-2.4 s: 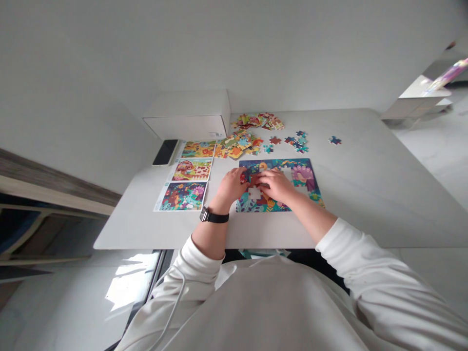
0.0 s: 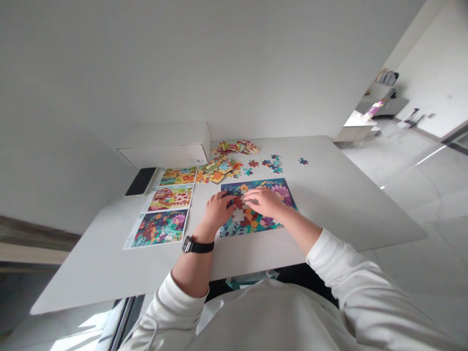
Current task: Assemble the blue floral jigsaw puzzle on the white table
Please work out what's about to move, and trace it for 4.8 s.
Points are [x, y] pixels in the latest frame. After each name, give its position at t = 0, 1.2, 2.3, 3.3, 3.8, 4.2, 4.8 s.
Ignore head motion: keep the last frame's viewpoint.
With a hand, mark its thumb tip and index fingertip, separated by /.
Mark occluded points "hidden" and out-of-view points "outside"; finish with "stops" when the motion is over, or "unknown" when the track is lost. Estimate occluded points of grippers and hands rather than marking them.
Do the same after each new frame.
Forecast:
teal patterned puzzle piece: [248, 172] [249, 172] [263, 174] [275, 188] [273, 186] [265, 188] [260, 197]
left hand: [232, 205]/[235, 197] [226, 188]/[228, 192] [230, 191]/[233, 191] [242, 196]/[240, 207] [244, 200]/[244, 198] [260, 193]/[255, 192] [254, 195]/[253, 196]
right hand: [246, 202]/[242, 203] [251, 175]/[249, 169] [262, 177]/[267, 173] [276, 184]/[280, 185] [276, 184]/[281, 185] [270, 192]/[275, 190] [266, 199]/[266, 194]

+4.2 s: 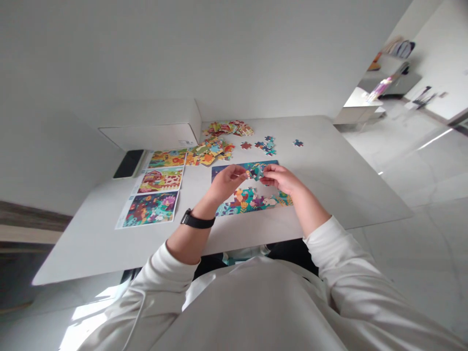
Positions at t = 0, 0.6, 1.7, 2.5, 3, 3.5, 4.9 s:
teal patterned puzzle piece: [255, 171] [251, 180] [250, 184] [259, 178] [270, 173] [264, 184] [258, 182]
left hand: [249, 175]/[245, 175] [244, 178]/[244, 179] [242, 181]/[244, 180] [249, 180]/[251, 176] [245, 179]/[248, 173] [247, 183]/[250, 178] [245, 186]/[251, 180]
right hand: [260, 175]/[266, 172] [256, 182]/[257, 177] [256, 185]/[250, 178] [261, 177]/[263, 175] [270, 168]/[273, 169] [263, 183]/[266, 181] [264, 180]/[259, 177]

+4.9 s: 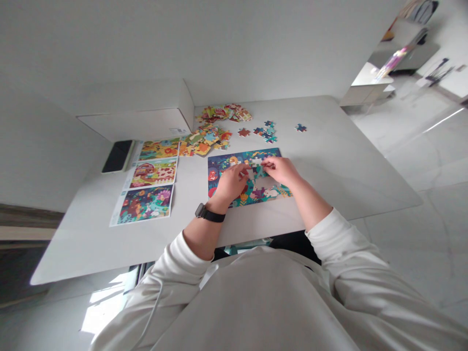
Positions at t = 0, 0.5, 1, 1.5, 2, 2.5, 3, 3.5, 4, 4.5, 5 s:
teal patterned puzzle piece: [258, 172] [260, 170] [258, 170] [261, 161] [256, 164] [256, 165] [273, 155] [270, 157] [265, 160] [258, 169] [258, 174]
left hand: [244, 177]/[250, 170] [243, 175]/[247, 166] [243, 173]/[246, 164] [249, 179]/[251, 170] [251, 182]/[251, 170] stops
right hand: [264, 169]/[259, 166] [267, 171]/[262, 162] [263, 175]/[258, 167] [264, 166]/[258, 160] [261, 169]/[256, 165] [262, 169]/[257, 166] [271, 161]/[266, 151] [272, 162]/[267, 152] [268, 166]/[263, 158] [264, 174]/[260, 168] [262, 178]/[258, 174]

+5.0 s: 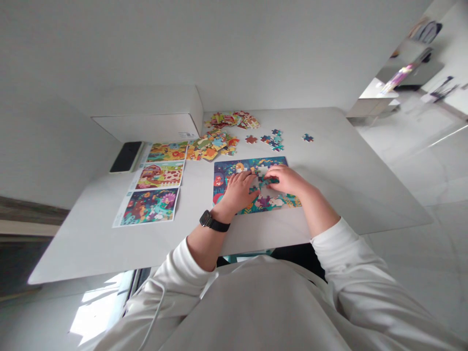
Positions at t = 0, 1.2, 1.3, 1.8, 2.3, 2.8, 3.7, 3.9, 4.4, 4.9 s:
turquoise puzzle piece: [278, 147] [278, 147] [278, 147] [278, 147] [278, 147] [278, 147] [278, 147] [280, 146] [286, 139] [257, 173]
left hand: [257, 191]/[256, 177] [258, 191]/[260, 182] [258, 191]/[260, 181] [258, 192]/[260, 182] [260, 190]/[264, 184] [260, 179]/[252, 191] [257, 176]/[256, 185] [256, 176]/[255, 185] [256, 174]/[256, 181] [255, 172]/[251, 172]
right hand: [267, 186]/[263, 182] [270, 183]/[265, 177] [270, 183]/[265, 177] [270, 182]/[266, 178] [269, 181]/[265, 180] [273, 173]/[269, 171] [276, 153]/[280, 147] [279, 154]/[282, 148] [285, 139]/[292, 137] [258, 169]/[259, 165]

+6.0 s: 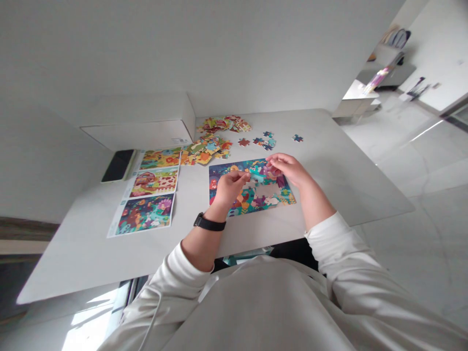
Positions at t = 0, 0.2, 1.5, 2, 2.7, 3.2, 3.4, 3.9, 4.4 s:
turquoise puzzle piece: [258, 177] [263, 179] [270, 184] stops
left hand: [252, 173]/[248, 180] [260, 180]/[254, 185] [267, 206]/[272, 197] [267, 207]/[272, 198] [268, 208]/[273, 196] [263, 192]/[267, 190] [253, 179]/[253, 182] [206, 153]/[210, 175] [180, 153]/[190, 176]
right hand: [269, 160]/[267, 161] [265, 178]/[263, 172] [276, 189]/[274, 186] [276, 189]/[276, 186] [274, 186]/[277, 183] [273, 188]/[278, 183] [272, 188]/[278, 183] [261, 155]/[263, 154] [247, 149]/[249, 142]

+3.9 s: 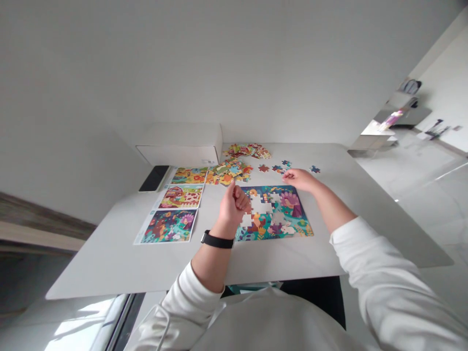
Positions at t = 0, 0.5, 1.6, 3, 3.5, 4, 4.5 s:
reddish-brown puzzle piece: [264, 168] [264, 168] [263, 175] [253, 212] [256, 211] [256, 211] [254, 203]
left hand: [235, 177]/[235, 197] [212, 175]/[217, 196] [225, 174]/[227, 188] [253, 206]/[247, 211] [251, 198]/[246, 209] [253, 209]/[249, 212] [255, 206]/[248, 209]
right hand: [280, 181]/[281, 181] [266, 174]/[268, 168] [265, 177]/[268, 173] [259, 211]/[257, 204] stops

